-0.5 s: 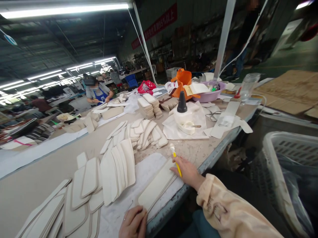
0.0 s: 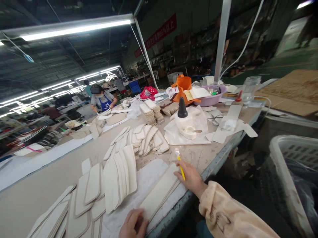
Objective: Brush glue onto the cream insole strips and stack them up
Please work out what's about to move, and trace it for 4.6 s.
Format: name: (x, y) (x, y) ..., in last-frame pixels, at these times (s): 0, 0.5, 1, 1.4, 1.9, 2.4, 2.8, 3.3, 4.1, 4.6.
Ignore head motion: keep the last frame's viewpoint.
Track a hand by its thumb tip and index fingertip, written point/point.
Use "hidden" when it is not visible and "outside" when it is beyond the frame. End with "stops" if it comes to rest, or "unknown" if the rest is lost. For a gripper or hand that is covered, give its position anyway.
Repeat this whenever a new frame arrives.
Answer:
yellow-handled glue brush: (180, 165) (171, 163) (155, 149) (161, 145) (164, 147) (165, 147) stops
cream insole strip with beige backing: (161, 192) (151, 195) (149, 190) (161, 196) (167, 199) (169, 197) stops
right hand: (178, 172)/(176, 167) (162, 170)/(166, 164) (145, 158)/(150, 153) (152, 155)/(157, 149) (155, 157)/(159, 149) (156, 156)/(161, 149) (158, 155)/(162, 149) stops

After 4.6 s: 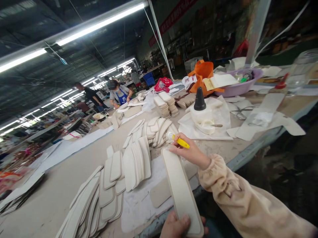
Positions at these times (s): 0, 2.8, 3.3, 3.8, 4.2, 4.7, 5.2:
yellow-handled glue brush: (180, 141) hidden (193, 158) (189, 168) (173, 189) (164, 195) (185, 179)
cream insole strip with beige backing: (181, 190) outside hidden hidden hidden hidden hidden

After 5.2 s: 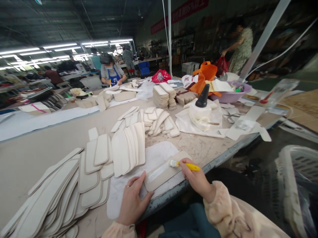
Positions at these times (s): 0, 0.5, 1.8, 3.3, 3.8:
yellow-handled glue brush: (185, 165) (200, 160) (204, 161) (202, 164) (201, 165)
left hand: (149, 191)/(145, 173) (150, 192)/(142, 170) (150, 191)/(142, 171) (123, 172)/(126, 170) (125, 174)/(127, 171)
right hand: (181, 163)/(181, 168) (193, 158)/(192, 161) (199, 160)/(198, 163) (197, 163)/(194, 164) (196, 164)/(192, 166)

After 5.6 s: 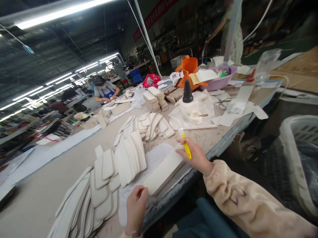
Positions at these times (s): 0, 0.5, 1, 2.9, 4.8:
yellow-handled glue brush: (185, 144) (182, 147) (182, 148) (186, 151) (194, 130)
beige backing strip: (168, 180) (168, 180) (168, 180) (167, 171) (197, 170)
cream insole strip: (162, 173) (164, 172) (165, 172) (166, 171) (192, 173)
left hand: (145, 189)/(147, 192) (149, 188)/(150, 194) (150, 187)/(151, 194) (147, 189)/(148, 185) unknown
right hand: (179, 150)/(182, 145) (178, 152)/(178, 149) (178, 153)/(178, 149) (184, 158)/(182, 155) (185, 135)/(191, 131)

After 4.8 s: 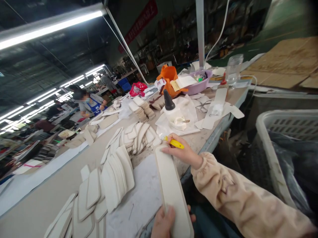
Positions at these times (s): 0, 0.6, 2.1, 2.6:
yellow-handled glue brush: (172, 141) (172, 141) (166, 169) (169, 165)
beige backing strip: (173, 192) (173, 188) (160, 188) (159, 188)
cream insole strip: (173, 192) (173, 188) (160, 188) (158, 188)
right hand: (164, 149)/(170, 143) (164, 149)/(169, 144) (164, 181)/(163, 173) (168, 172)/(167, 169)

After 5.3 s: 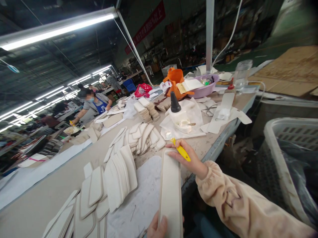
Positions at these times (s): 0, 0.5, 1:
beige backing strip: (171, 196) (173, 187) (139, 175)
cream insole strip: (171, 196) (173, 187) (139, 175)

